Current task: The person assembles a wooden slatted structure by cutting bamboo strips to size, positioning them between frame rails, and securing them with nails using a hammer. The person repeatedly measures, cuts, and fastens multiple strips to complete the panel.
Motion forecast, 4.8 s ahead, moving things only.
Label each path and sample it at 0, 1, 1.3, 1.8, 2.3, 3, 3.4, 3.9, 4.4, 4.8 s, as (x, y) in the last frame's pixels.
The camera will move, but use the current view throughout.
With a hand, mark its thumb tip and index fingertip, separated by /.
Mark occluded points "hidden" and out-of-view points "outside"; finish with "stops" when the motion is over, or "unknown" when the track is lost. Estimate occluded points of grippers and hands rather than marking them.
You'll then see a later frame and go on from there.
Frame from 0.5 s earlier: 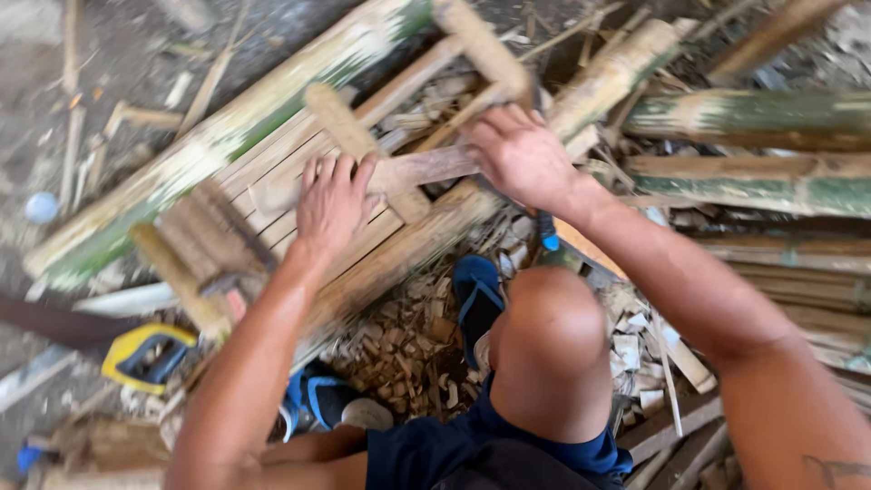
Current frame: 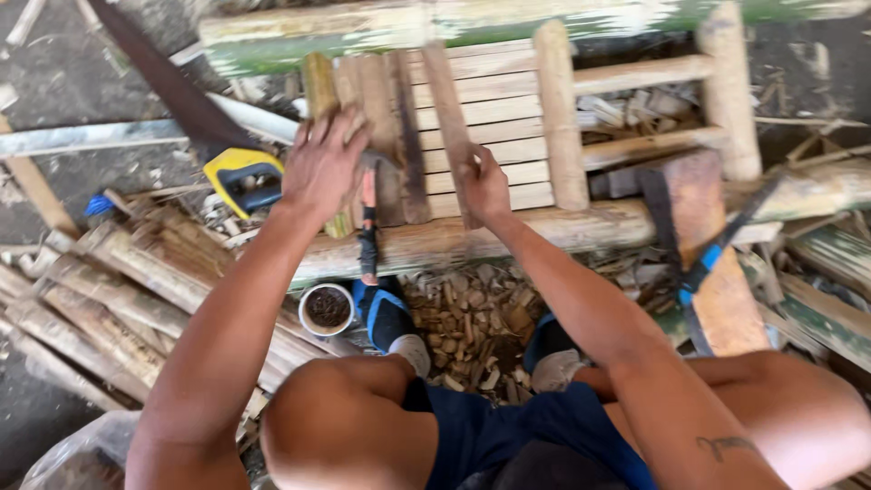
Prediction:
brown bamboo slat: (450, 132) (428, 122) stops
claw hammer with orange and black handle: (369, 207) (369, 207) (369, 207) (425, 174) (484, 199) (479, 202) (482, 186) (474, 215) (479, 206) (474, 219)
left hand: (361, 167)/(366, 124) (337, 301)/(338, 304) (331, 298)/(331, 298) (370, 219)/(367, 211) (438, 213)/(437, 205) (441, 209)/(437, 205) (426, 214)/(442, 168) (418, 200)/(436, 165) (430, 216)/(432, 166) (416, 202)/(436, 169)
right hand: (462, 166)/(470, 143) (430, 171)/(450, 141) (380, 183)/(397, 158) (429, 199)/(431, 184) (491, 213)/(482, 174) (480, 222)/(470, 177) (489, 209)/(482, 166) (481, 228)/(471, 193) (480, 229)/(468, 189) (481, 231)/(464, 197)

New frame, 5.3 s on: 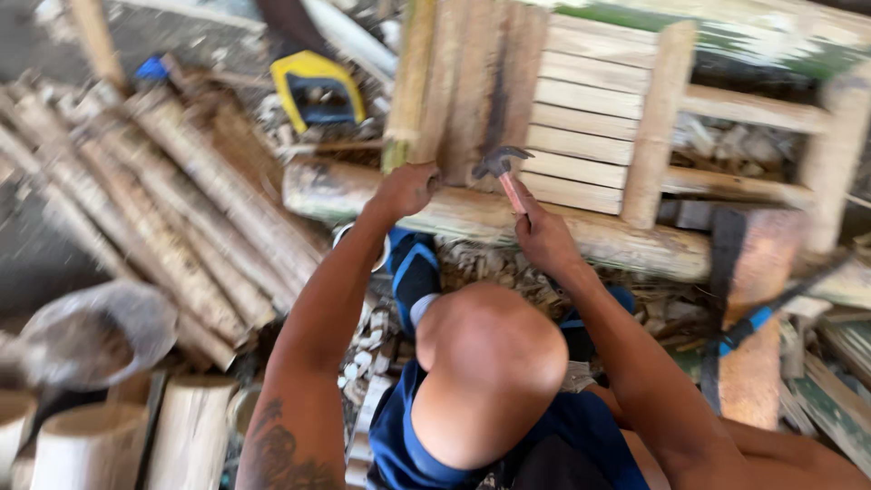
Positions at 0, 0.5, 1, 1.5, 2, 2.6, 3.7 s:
claw hammer with orange and black handle: (520, 203) (440, 236) (462, 235) (475, 229) (557, 171) (571, 60) (574, 43)
left hand: (437, 185)/(441, 175) (376, 244)/(376, 247) (375, 240)/(375, 242) (363, 243)/(364, 239) (478, 63)/(484, 54) (525, 3)/outside (523, 25)/(515, 10)
right hand: (517, 218)/(514, 174) (445, 248)/(431, 211) (465, 253)/(461, 214) (478, 246)/(475, 208) (553, 180)/(557, 146) (567, 83)/(574, 31) (573, 63)/(567, 13)

